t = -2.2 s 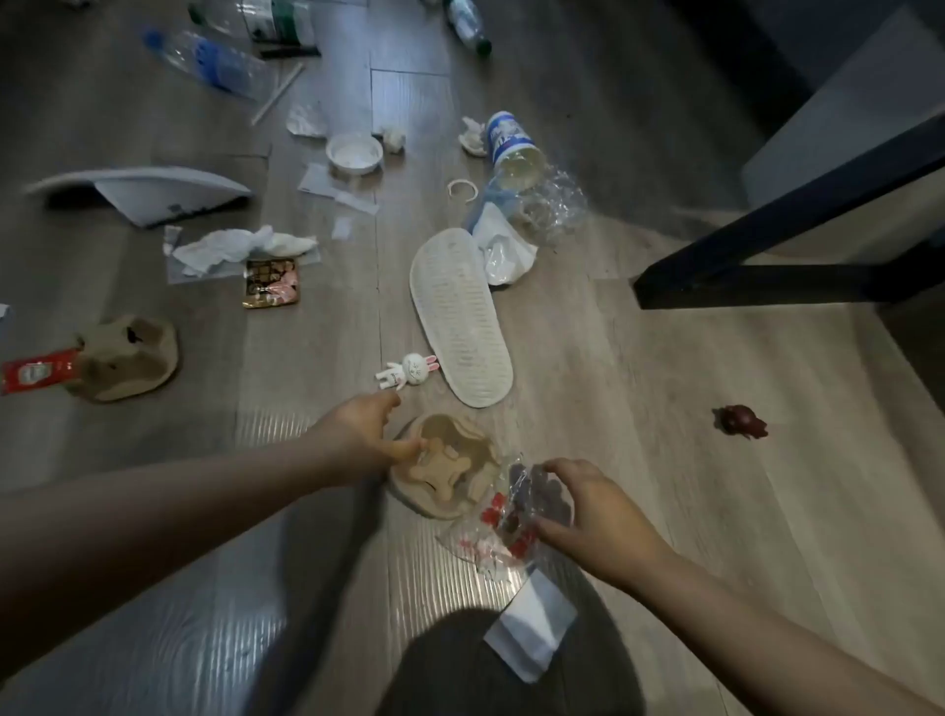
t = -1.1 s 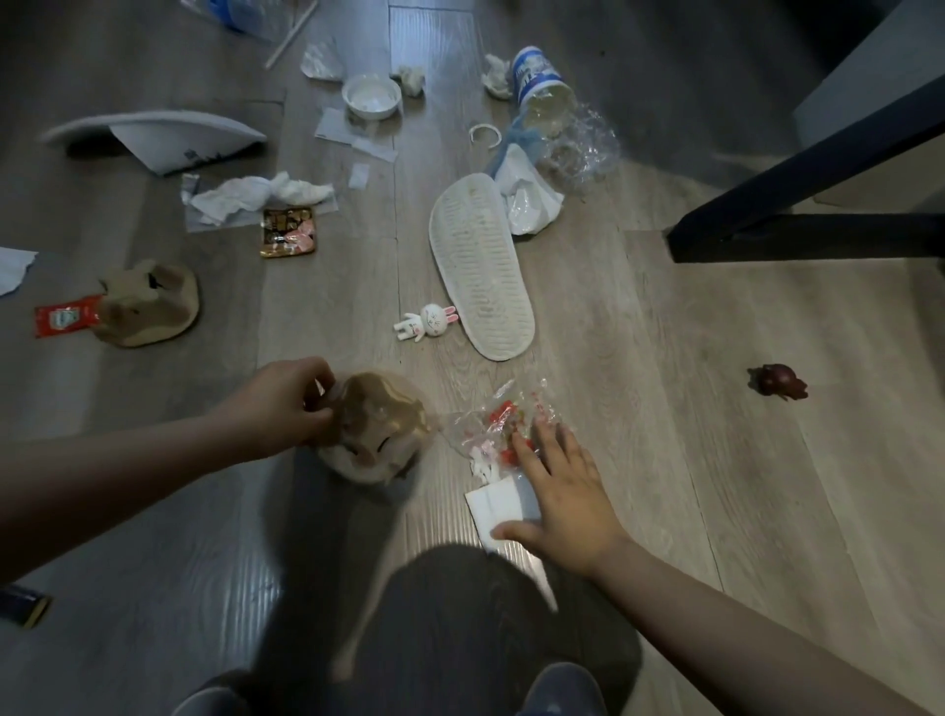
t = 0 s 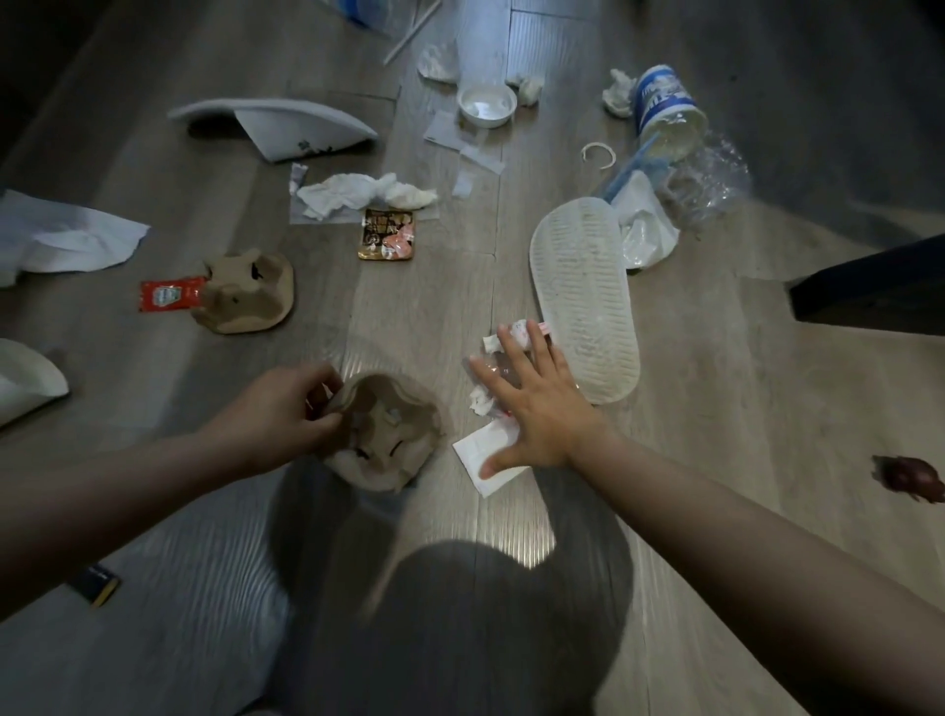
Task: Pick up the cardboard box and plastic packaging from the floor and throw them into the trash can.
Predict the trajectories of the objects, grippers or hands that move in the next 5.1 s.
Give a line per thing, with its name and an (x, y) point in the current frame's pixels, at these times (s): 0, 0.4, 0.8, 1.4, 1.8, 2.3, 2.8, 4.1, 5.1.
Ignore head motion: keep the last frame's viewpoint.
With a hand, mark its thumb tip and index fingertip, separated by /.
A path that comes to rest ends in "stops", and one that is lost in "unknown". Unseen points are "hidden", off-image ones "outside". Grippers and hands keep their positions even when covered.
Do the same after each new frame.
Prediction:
brown cardboard cup holder: (381, 431) (390, 430) (393, 431) (400, 337) (441, 80) hidden hidden hidden hidden
clear red-printed plastic wrapper with white napkin: (493, 437) (484, 430) (504, 449) (565, 361) (882, 38) hidden hidden hidden hidden
left hand: (343, 419)/(340, 405) (350, 418)/(349, 402) (350, 420)/(352, 404) (348, 326)/(341, 316) outside unknown
right hand: (478, 468)/(476, 349) (473, 441)/(481, 389) (489, 426)/(495, 416) (572, 279)/(602, 311) outside unknown

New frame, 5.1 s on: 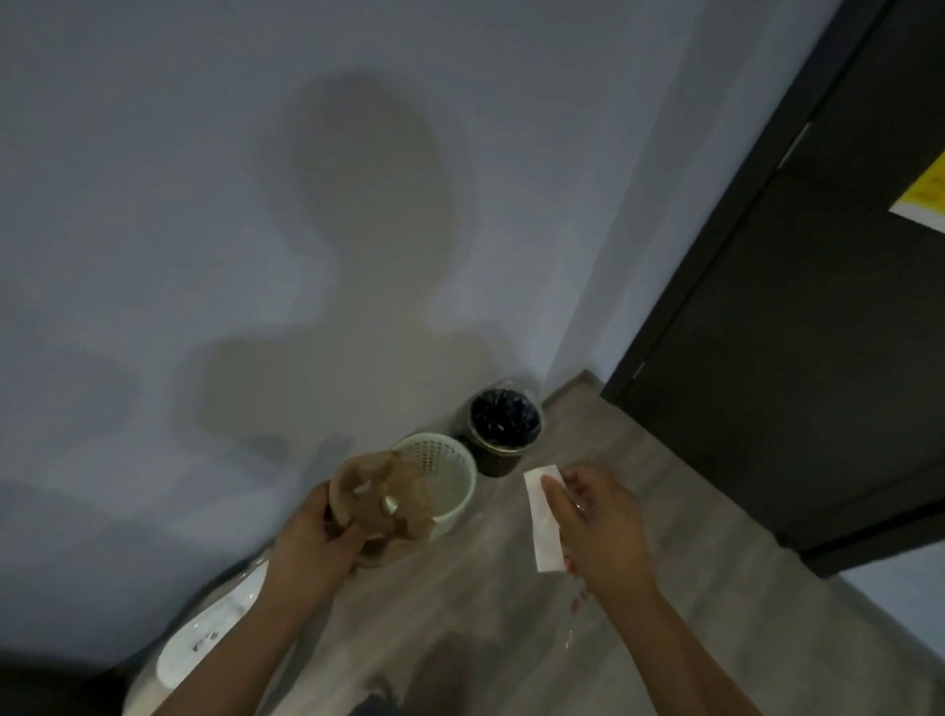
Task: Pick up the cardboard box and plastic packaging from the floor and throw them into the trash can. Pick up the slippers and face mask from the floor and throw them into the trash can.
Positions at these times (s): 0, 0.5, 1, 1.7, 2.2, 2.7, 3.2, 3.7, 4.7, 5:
brown cardboard cup holder: (382, 506) (396, 454) (418, 488) (412, 500) (412, 500) (412, 500) (412, 500) hidden hidden hidden
clear red-printed plastic wrapper with white napkin: (548, 521) (490, 433) (473, 464) (447, 478) (422, 477) (428, 486) (428, 486) hidden hidden hidden
left hand: (374, 515)/(361, 495) (398, 422)/(387, 417) (422, 458)/(415, 459) (408, 484)/(405, 480) (398, 482)/(397, 479) (400, 465)/(392, 461) (321, 519)/(297, 515) outside unknown
right hand: (550, 479)/(553, 493) (484, 395)/(496, 405) (467, 435)/(474, 438) (439, 452)/(444, 455) (429, 468)/(422, 458) (445, 448)/(437, 439) (357, 452)/(337, 441) outside unknown

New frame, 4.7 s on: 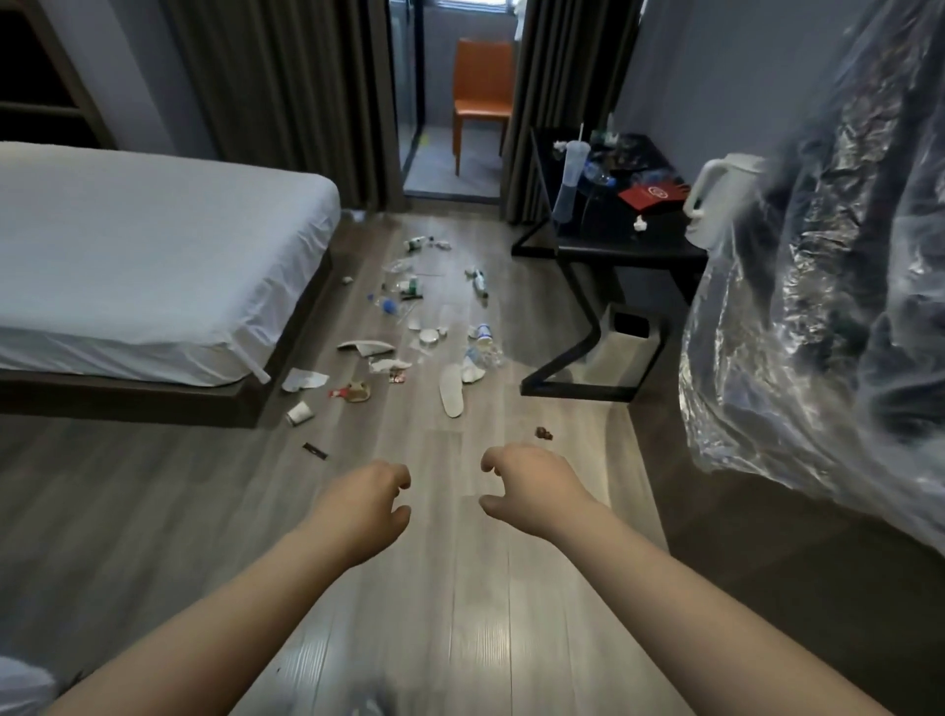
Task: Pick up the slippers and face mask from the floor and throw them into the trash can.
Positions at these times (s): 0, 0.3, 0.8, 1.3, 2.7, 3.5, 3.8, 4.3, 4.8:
left hand: (409, 497)/(410, 475) (392, 407)/(394, 397) (383, 294)/(386, 290) (427, 249)/(428, 249) (440, 314)/(439, 315) (451, 368)/(442, 365) (459, 373)/(447, 362) stops
right hand: (480, 489)/(482, 456) (450, 412)/(453, 391) (430, 309)/(435, 298) (465, 257)/(469, 251) (473, 314)/(477, 314) (472, 366)/(477, 359) (467, 370)/(473, 359) (471, 371)/(476, 369) (479, 374)/(491, 368)

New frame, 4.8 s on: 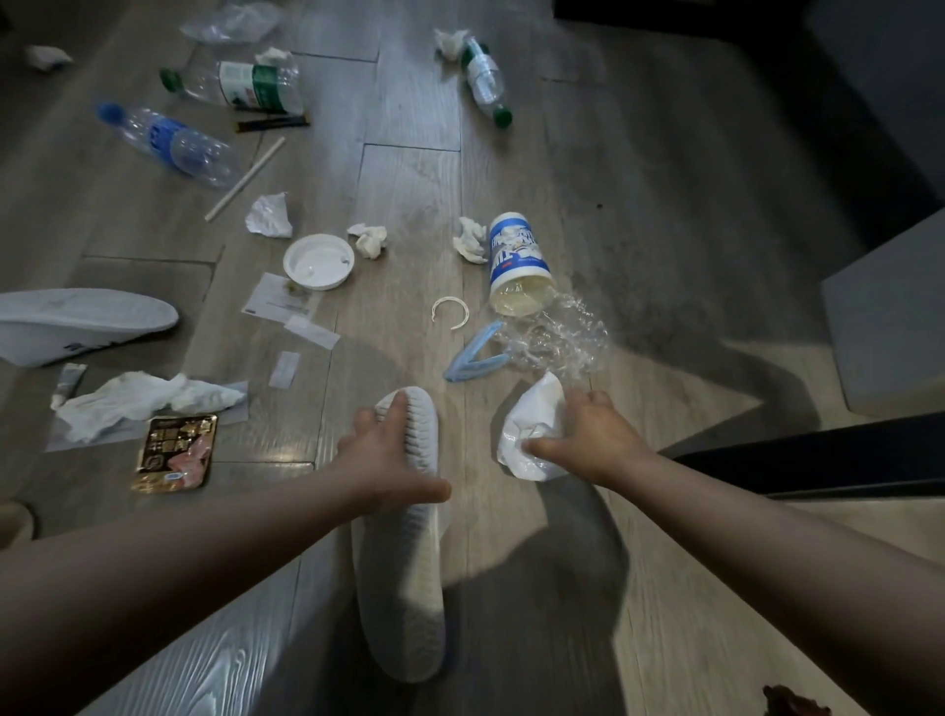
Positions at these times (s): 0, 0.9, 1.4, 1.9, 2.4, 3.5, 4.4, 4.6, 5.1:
white slipper with ribbed sole: (400, 534) (377, 495) (343, 479) (333, 461) (332, 458) (300, 332) hidden hidden hidden
blue face mask with crumpled white and clear wrapping: (530, 422) (510, 432) (495, 405) (471, 385) (490, 391) (552, 279) hidden hidden hidden
left hand: (446, 490)/(405, 384) (427, 455)/(352, 369) (406, 443)/(330, 360) (386, 416)/(295, 340) (382, 411)/(293, 342) (374, 238)/(251, 158) unknown
right hand: (523, 443)/(563, 402) (517, 460)/(540, 427) (494, 418)/(511, 387) (449, 411)/(508, 321) (481, 401)/(499, 378) (532, 249)/(549, 233) unknown

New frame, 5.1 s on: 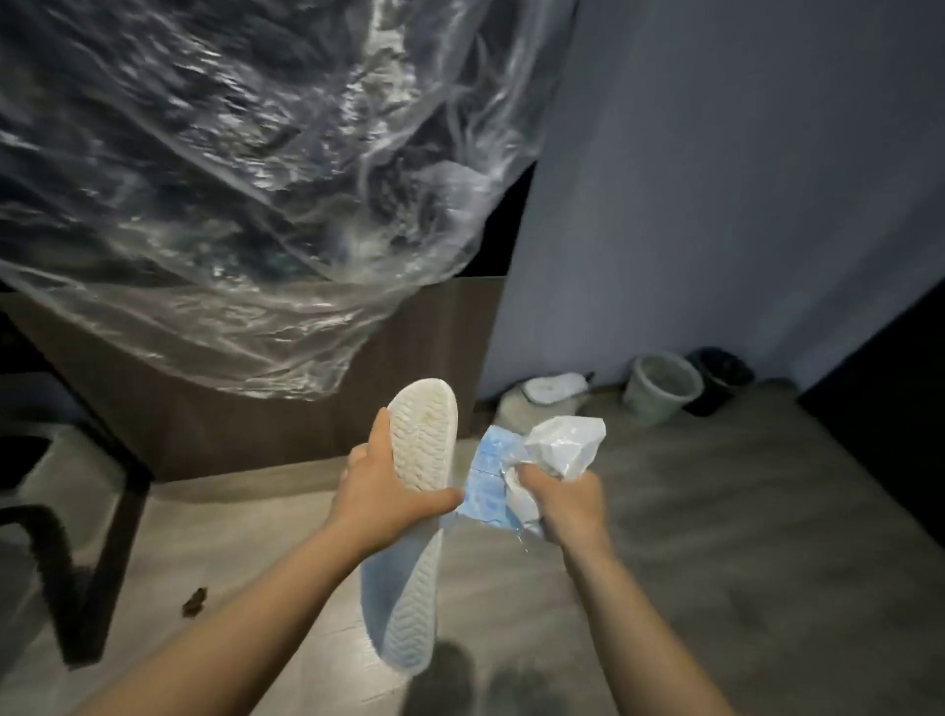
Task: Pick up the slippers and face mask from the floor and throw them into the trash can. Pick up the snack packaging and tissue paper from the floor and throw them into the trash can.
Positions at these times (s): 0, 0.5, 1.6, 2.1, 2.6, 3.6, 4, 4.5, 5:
white slipper with ribbed sole: (409, 526) (584, 454) (684, 347) (676, 348) (654, 394) (647, 402) stops
blue face mask with crumpled white and clear wrapping: (532, 468) (742, 438) (854, 299) (806, 301) (771, 337) (709, 359) (676, 362) stops
left hand: (465, 500)/(403, 416) (686, 405)/(635, 337) (784, 286)/(740, 250) (769, 282)/(730, 270) (728, 333)/(702, 326) (676, 358)/(667, 356) (665, 359)/(656, 356) (683, 339)/(673, 337) (733, 305)/(718, 303)
right hand: (519, 469)/(527, 469) (736, 421)/(752, 427) (852, 288)/(860, 291) (807, 290)/(808, 298) (773, 328)/(775, 334) (711, 349)/(715, 355) (678, 355)/(692, 356) (708, 345)/(706, 346) (764, 310)/(752, 308)

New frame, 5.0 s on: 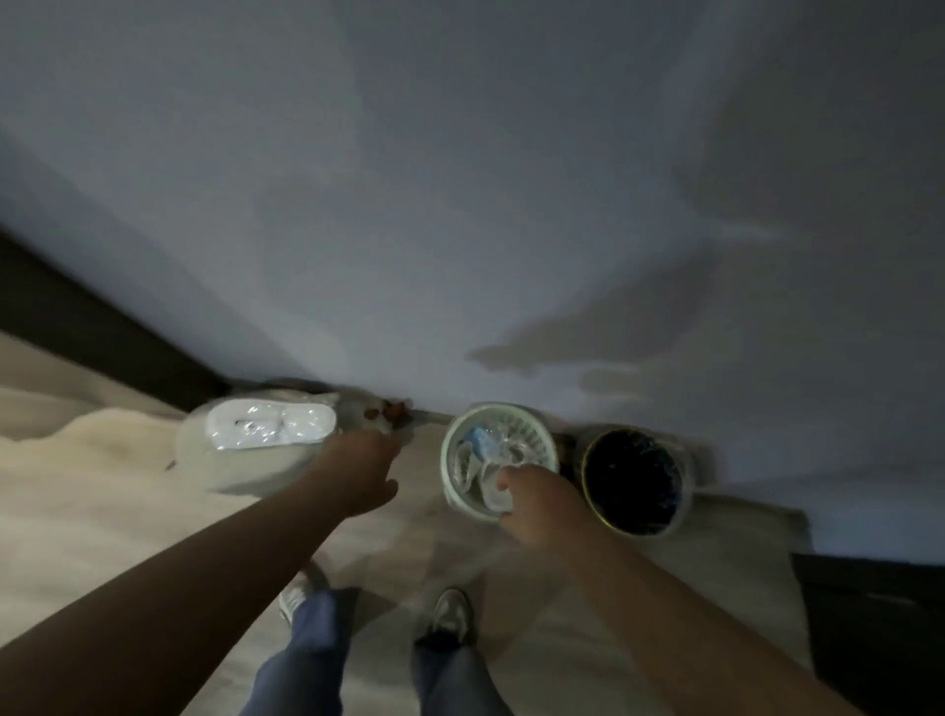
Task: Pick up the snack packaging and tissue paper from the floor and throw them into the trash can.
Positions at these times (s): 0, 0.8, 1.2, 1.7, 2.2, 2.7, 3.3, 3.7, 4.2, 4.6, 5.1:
left hand: (399, 472)/(397, 442) outside outside outside outside outside outside outside outside outside outside
right hand: (499, 505)/(499, 478) outside outside outside outside outside outside outside outside outside outside

